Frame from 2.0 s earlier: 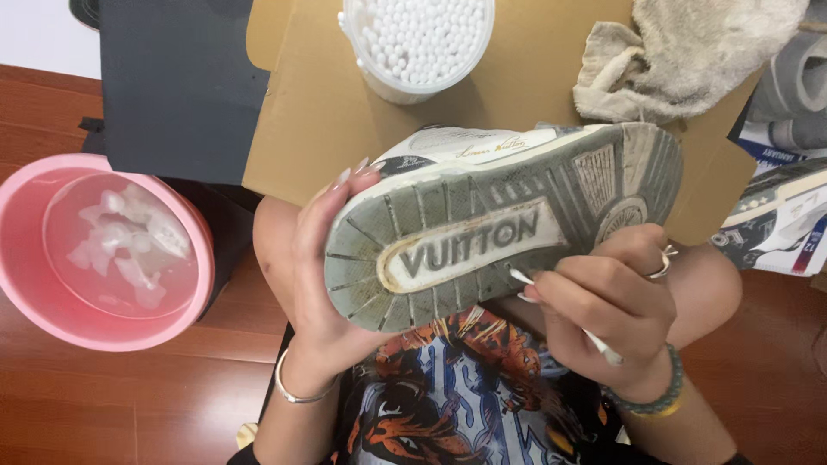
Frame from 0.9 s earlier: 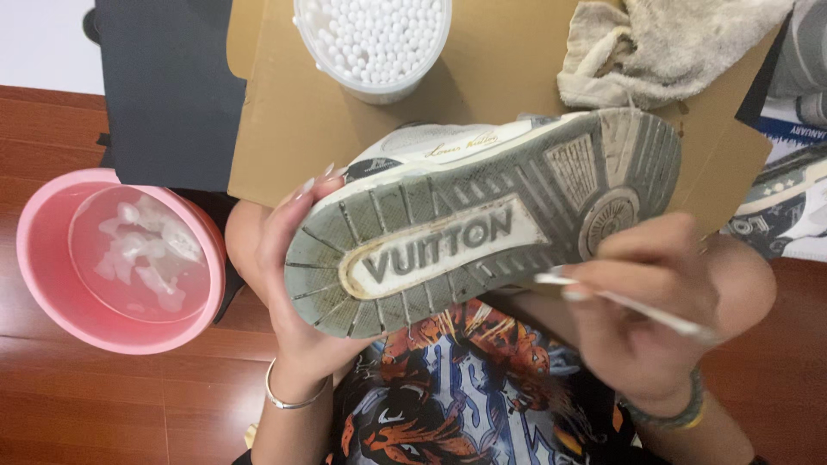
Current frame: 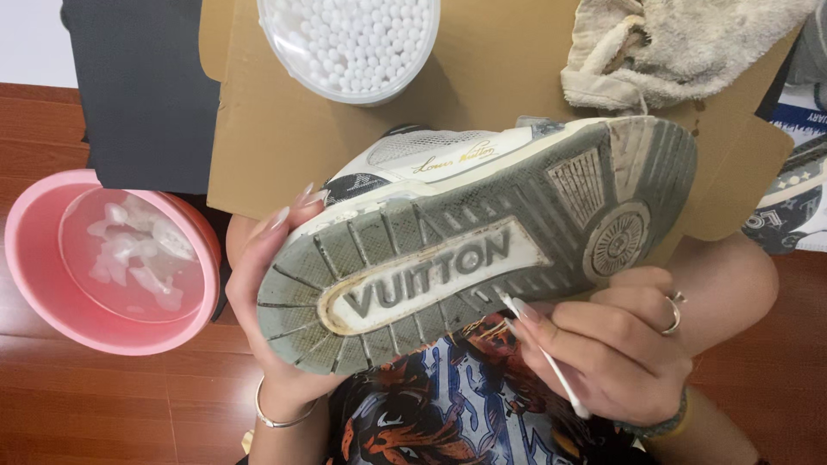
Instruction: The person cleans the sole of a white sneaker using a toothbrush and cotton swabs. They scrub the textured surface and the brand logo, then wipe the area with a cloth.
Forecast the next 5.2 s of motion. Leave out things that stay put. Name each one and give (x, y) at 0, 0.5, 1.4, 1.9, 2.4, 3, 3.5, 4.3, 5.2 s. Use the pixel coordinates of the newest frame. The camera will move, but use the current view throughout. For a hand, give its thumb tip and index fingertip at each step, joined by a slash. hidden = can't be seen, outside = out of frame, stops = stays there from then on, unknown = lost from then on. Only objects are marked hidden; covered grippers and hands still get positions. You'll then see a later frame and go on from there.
white cotton swab: (545, 355) (545, 349) (531, 356) (545, 349) (523, 305) (507, 288) (547, 297) (509, 288) (508, 285)
left hand: (406, 332)/(279, 237) (410, 346)/(280, 235) (394, 334)/(281, 237) (396, 336)/(282, 235) (412, 341)/(283, 214) (399, 337)/(313, 206) (386, 351)/(357, 192) (390, 358)/(359, 193) (390, 351)/(367, 190)
right hand: (520, 324)/(533, 320) (523, 320)/(531, 314) (515, 330)/(519, 321) (574, 345)/(570, 313) (543, 338)/(543, 312) (539, 326)/(529, 302) (566, 322)/(557, 302) (540, 332)/(526, 300) (545, 330)/(532, 296)

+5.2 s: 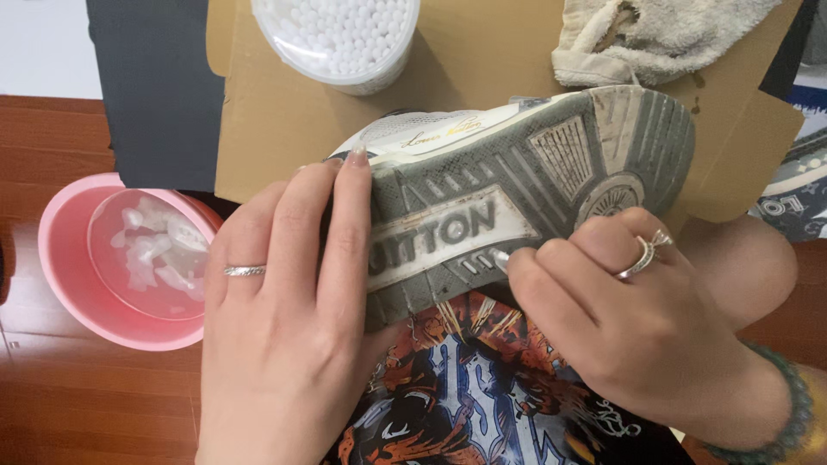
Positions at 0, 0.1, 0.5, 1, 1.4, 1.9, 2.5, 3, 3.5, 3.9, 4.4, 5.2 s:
white cotton swab: (503, 260) (514, 266) (499, 254) (533, 262) (521, 254) (529, 270) (527, 267) (521, 259) (517, 254) (546, 268) stops
left hand: (388, 328)/(356, 161) (387, 320)/(356, 159) (394, 306)/(355, 155) (397, 312)/(369, 149) (447, 298)/(410, 146) (451, 298)/(411, 154) (445, 305)/(415, 152) (441, 301)/(408, 152) (441, 313)/(413, 153) (454, 296)/(412, 148) (447, 296)/(410, 153) (458, 280)/(412, 152)
right hand: (541, 303)/(526, 269) (545, 312)/(527, 274) (528, 290)/(521, 266) (557, 287)/(550, 267) (547, 284)/(540, 260) (544, 293)/(534, 268) (535, 283)/(531, 273) (542, 286)/(541, 273) (543, 276)/(536, 264) (576, 284)/(576, 274) (554, 284)/(555, 269) (550, 284)/(555, 284)

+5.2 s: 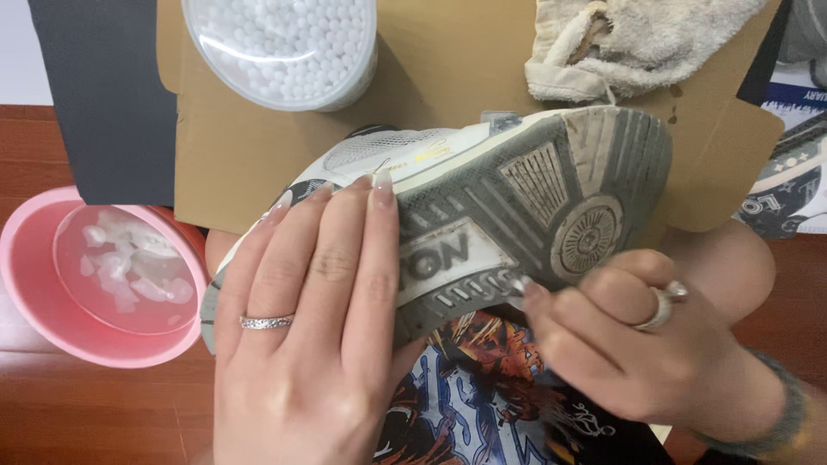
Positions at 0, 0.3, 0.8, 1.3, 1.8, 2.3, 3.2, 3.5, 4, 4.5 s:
white sneaker with grey sole: (443, 232) (442, 234) (437, 232) (444, 229) (442, 229) (443, 232) (439, 234) (439, 231) (444, 229) (430, 251)
white cotton swab: (519, 285) (507, 290) (501, 285) (507, 286) (551, 291) (535, 278) (534, 287) (524, 275) (529, 273) (670, 281)
left hand: (429, 310)/(372, 182) (416, 309)/(374, 183) (414, 304)/(372, 182) (416, 325)/(375, 176) (421, 313)/(372, 178) (426, 308)/(378, 184) (415, 313)/(372, 186) (415, 322)/(373, 179) (410, 325)/(378, 175) (423, 393)/(331, 217)
right hand: (527, 304)/(532, 306) (534, 321)/(532, 304) (533, 327)/(532, 317) (537, 330)/(526, 312) (579, 312)/(579, 298) (542, 295)/(548, 292) (554, 318)/(545, 303) (553, 314)/(544, 306) (556, 315)/(551, 298) (620, 269)/(642, 251)

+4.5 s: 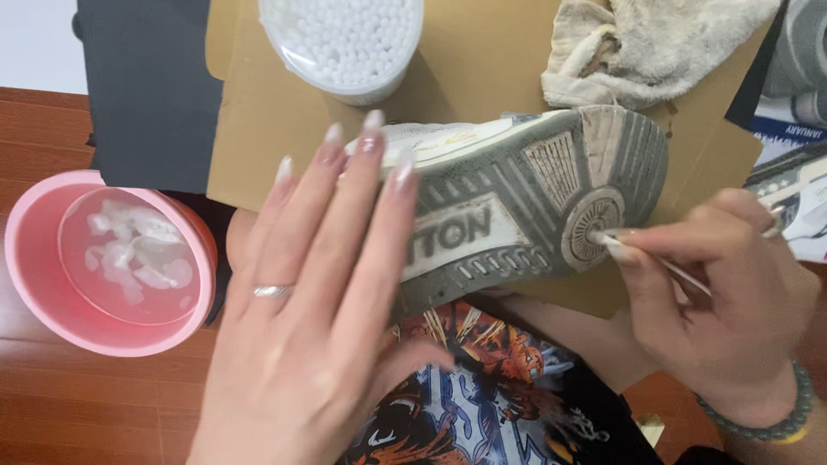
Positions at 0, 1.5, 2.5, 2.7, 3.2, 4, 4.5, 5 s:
white cotton swab: (665, 267) (510, 194) (550, 255) (533, 229) (552, 254) (523, 188) (527, 199) (549, 225)
left hand: (445, 356)/(386, 175) (408, 315)/(301, 193) (412, 310)/(279, 173) (412, 309)/(287, 174) (411, 312)/(279, 181) (385, 303)/(376, 175) (387, 334)/(375, 192) (382, 338)/(377, 190)
right hand: (621, 258)/(641, 240) (534, 211)/(524, 192) (590, 285)/(571, 259) (552, 248)/(540, 225) (569, 280)/(564, 265) (556, 221)/(547, 192) (554, 230)/(546, 205) (563, 249)/(559, 225)

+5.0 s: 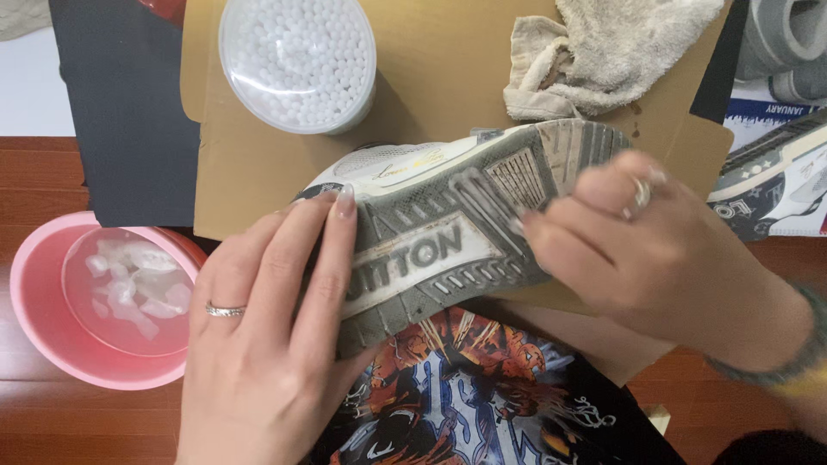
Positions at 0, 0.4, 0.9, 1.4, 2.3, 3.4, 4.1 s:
white sneaker with grey sole: (437, 238) (440, 236) (433, 242) (421, 238) (409, 244) (418, 246) (418, 247)
white cotton swab: (517, 226) (527, 237) (479, 202) (445, 188) (446, 206) (442, 210) (445, 219)
left hand: (363, 346)/(342, 206) (372, 351)/(342, 206) (371, 343)/(327, 199) (371, 338)/(329, 199) (354, 315)/(320, 201) (355, 308)/(326, 194) (354, 310)/(328, 194)
right hand: (532, 248)/(526, 226) (548, 261)/(536, 240) (498, 206)/(496, 199) (469, 207)/(465, 189) (479, 222)/(482, 219) (449, 218)/(456, 208) (474, 243)/(492, 237)

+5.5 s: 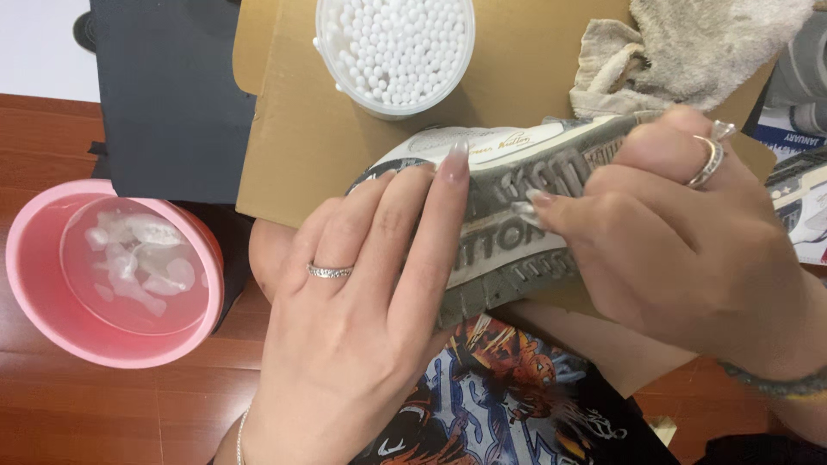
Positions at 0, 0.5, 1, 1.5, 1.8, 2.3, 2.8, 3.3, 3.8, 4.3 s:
white sneaker with grey sole: (517, 222) (513, 225) (505, 221) (510, 219) (525, 224) (529, 221) (535, 221) (525, 224) stops
white cotton swab: (525, 208) (511, 204) (502, 182) (494, 173) (710, 200) (693, 278) (651, 318) (508, 304) (497, 283) (499, 305)
left hand: (426, 286)/(443, 159) (426, 288)/(452, 159) (421, 277)/(448, 155) (435, 321)/(449, 150) (435, 331)/(443, 157) (432, 315)/(435, 160) (446, 315)/(414, 178) (459, 323)/(378, 214) (452, 318)/(382, 219) (449, 314)/(366, 218)
right hand: (553, 214)/(557, 209) (519, 229)/(527, 207) (538, 208)/(559, 213) (520, 206)/(514, 189) (648, 190)/(659, 182) (650, 257)/(664, 251) (618, 296)/(643, 288) (531, 312)/(535, 302) (518, 307)/(522, 298) (521, 321)/(525, 314)

